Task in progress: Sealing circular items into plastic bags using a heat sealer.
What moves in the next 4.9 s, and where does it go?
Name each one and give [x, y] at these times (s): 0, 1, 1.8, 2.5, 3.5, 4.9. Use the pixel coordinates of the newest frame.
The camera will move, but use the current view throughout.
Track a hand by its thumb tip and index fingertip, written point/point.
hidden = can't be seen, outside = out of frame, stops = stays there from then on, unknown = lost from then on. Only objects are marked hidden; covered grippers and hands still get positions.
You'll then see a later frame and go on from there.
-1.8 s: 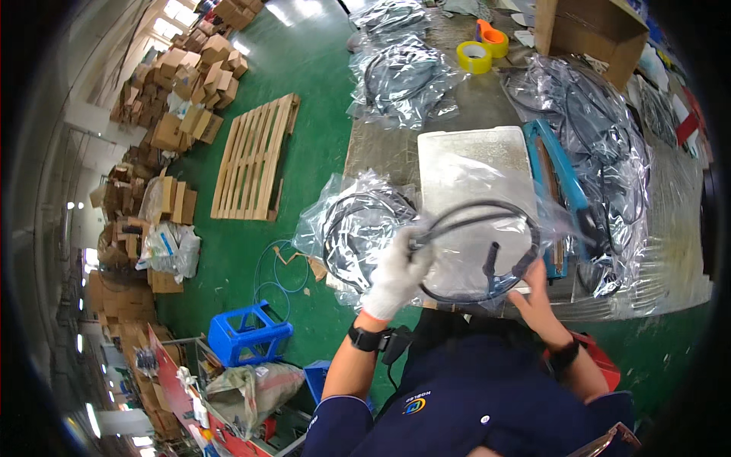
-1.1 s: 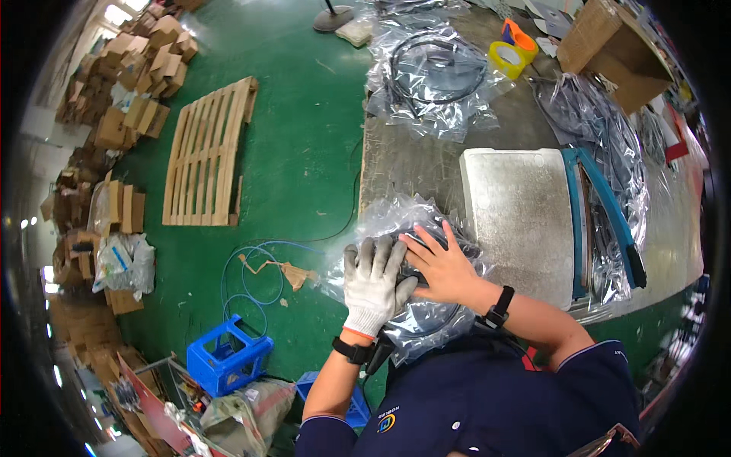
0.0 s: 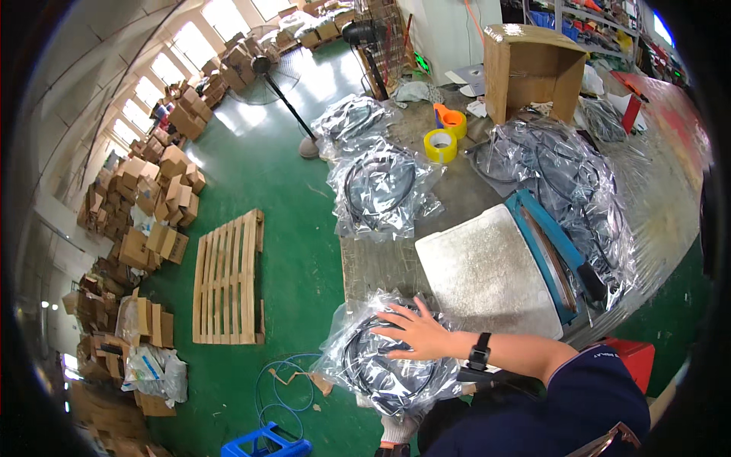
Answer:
clear bag with coiled black cable: [394, 356] [357, 232] [363, 218] [373, 210] stops
stack of bagged cables: [392, 362] [356, 240] [360, 223] [372, 214] stops
clear bag with coiled black cable: hidden hidden hidden [599, 223] [569, 119] [486, 313]
left hand: [409, 398]/[412, 381] [322, 261]/[343, 254] [350, 261]/[332, 241] [368, 342]/[380, 338] [400, 369]/[404, 360] [503, 240]/[502, 238]
right hand: [392, 358]/[376, 330] [374, 264]/[375, 234] [418, 287]/[415, 265] [634, 239]/[626, 236] [563, 77]/[559, 79] [552, 339]/[551, 344]

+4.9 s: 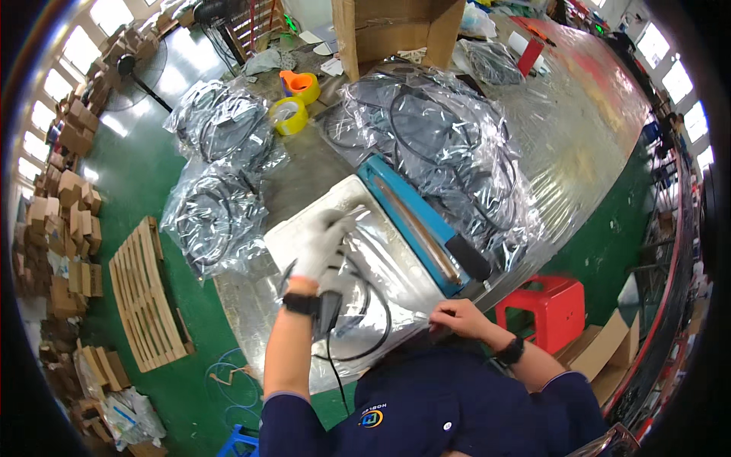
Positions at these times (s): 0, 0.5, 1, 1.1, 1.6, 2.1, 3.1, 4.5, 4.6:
blue heat sealer: [423, 217] [415, 213] [412, 211] [407, 212] [404, 214] [403, 215] [414, 221] stops
clear bag with coiled black cable: [348, 303] [383, 270] [389, 258] [384, 264] [384, 255] [374, 265] [352, 267] [260, 306] [260, 306]
left hand: [346, 225]/[347, 220] [383, 203]/[377, 206] [377, 216]/[363, 193] [368, 240]/[349, 214] [363, 244]/[345, 220] [356, 256]/[332, 235] [339, 308]/[339, 306] [300, 327]/[285, 320] [303, 326]/[289, 319]
right hand: [433, 319]/[435, 323] [462, 267]/[456, 230] [432, 279]/[434, 242] [428, 280]/[429, 244] [421, 271]/[422, 238] [415, 277]/[419, 240] [447, 322]/[438, 315] [489, 157]/[488, 163] [489, 160]/[490, 164]

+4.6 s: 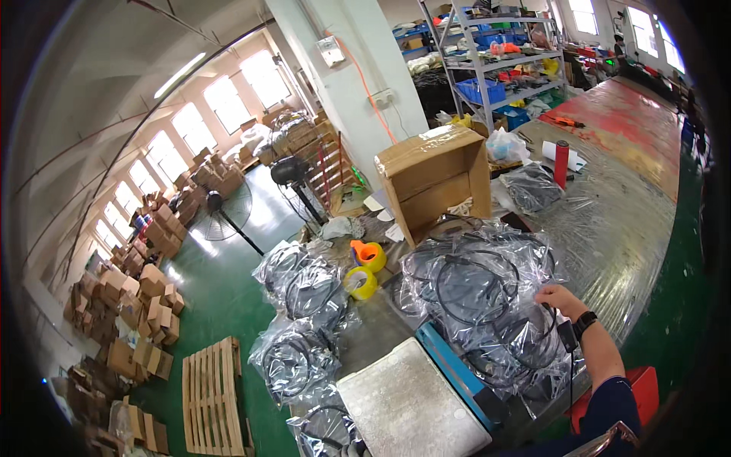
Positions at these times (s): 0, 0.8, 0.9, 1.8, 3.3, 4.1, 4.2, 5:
blue heat sealer: [461, 375] [461, 375] [461, 375] [461, 375] [459, 369] [451, 368] [447, 370] [462, 373]
clear bag with coiled black cable: [480, 290] [364, 430] [348, 446] [382, 442] [447, 403] [424, 412] [425, 413] [333, 436]
left hand: [363, 453]/[352, 446] [354, 430]/[341, 409] [355, 430]/[346, 407] [380, 388]/[385, 385] [441, 432]/[437, 401] [406, 404]/[392, 381] [408, 400]/[397, 379] outside
right hand: [535, 297]/[537, 300] [346, 330]/[361, 338] [351, 363]/[367, 365] outside [469, 419]/[476, 384] [473, 418]/[479, 386] [474, 417]/[478, 385] outside/[400, 452]

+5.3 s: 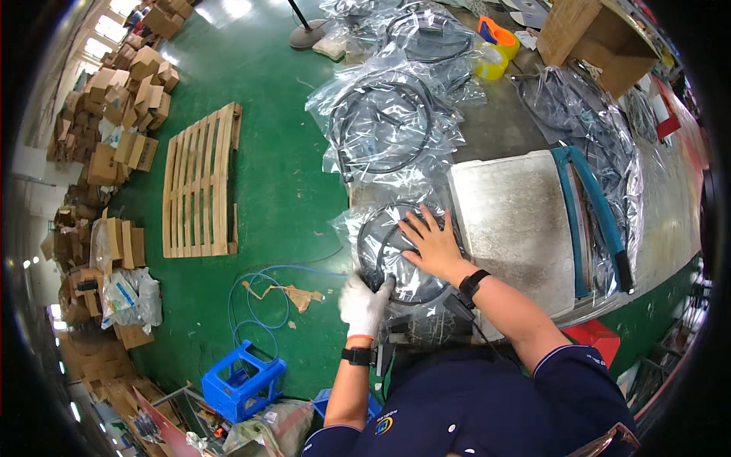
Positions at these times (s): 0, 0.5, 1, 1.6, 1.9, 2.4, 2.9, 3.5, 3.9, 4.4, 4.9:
blue heat sealer: [594, 217] [594, 217] [594, 217] [594, 217] [594, 217] [594, 217] [594, 217] [594, 217] [594, 217] [562, 211] [568, 209]
clear bag with coiled black cable: [625, 213] [625, 213] [625, 213] [624, 216] [649, 223] [655, 254] [558, 286] [535, 260] [535, 247] [557, 249] [584, 231]
left hand: [391, 281]/[363, 272] [394, 262]/[384, 233] [401, 255]/[389, 229] [422, 266]/[406, 241] [454, 256]/[429, 235] [514, 247]/[502, 209] [468, 269]/[477, 250] [550, 195]/[540, 193] [558, 185]/[545, 185] [556, 198]/[554, 176] [564, 254]/[557, 226]
right hand: [406, 253]/[402, 222] [395, 258]/[389, 228] [418, 261]/[418, 235] [609, 284]/[606, 279] [637, 271]/[632, 270] unknown

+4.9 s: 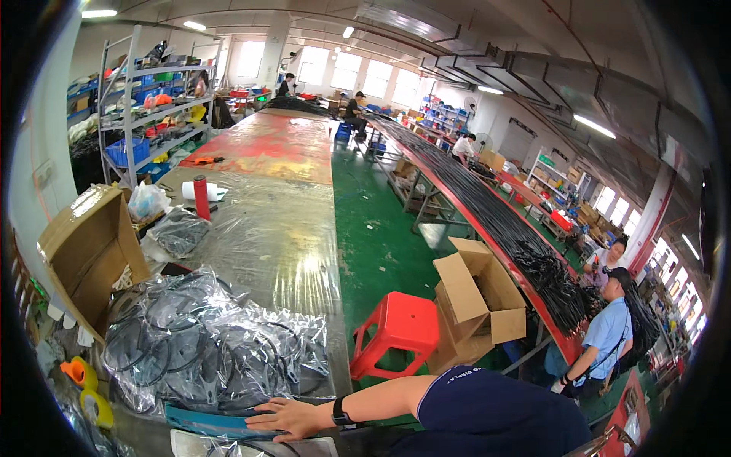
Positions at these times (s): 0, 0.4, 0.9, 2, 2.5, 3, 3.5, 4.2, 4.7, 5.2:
clear bag with coiled black cable: [240, 449] outside outside hidden outside hidden hidden hidden hidden hidden
clear bag with coiled black cable: hidden hidden hidden hidden hidden hidden [204, 316] [164, 299] outside outside

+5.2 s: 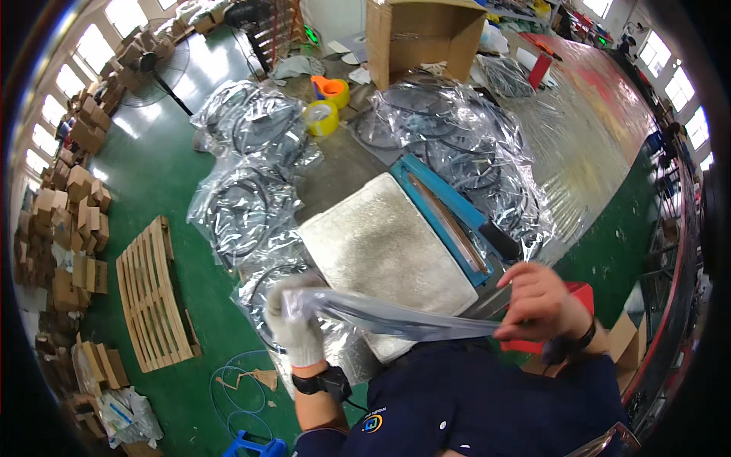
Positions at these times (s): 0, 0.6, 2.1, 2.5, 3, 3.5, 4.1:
blue heat sealer: [455, 211] [455, 211] [436, 215] [435, 216] [446, 213] [454, 213] [454, 213]
clear bag with coiled black cable: [394, 316] [397, 276] [396, 257] [406, 244] [395, 262] [299, 303] [297, 324]
left hand: [307, 292]/[309, 278] [419, 198]/[410, 203] [395, 270]/[379, 249] [395, 246]/[375, 227] [380, 240]/[365, 234] [274, 329]/[275, 326] [289, 317]/[272, 296]
right hand: [488, 336]/[511, 323] [498, 258]/[502, 256] [450, 263]/[451, 233] [445, 262]/[447, 232] [476, 256]/[478, 231] [438, 332]/[433, 326] [302, 335]/[283, 304]

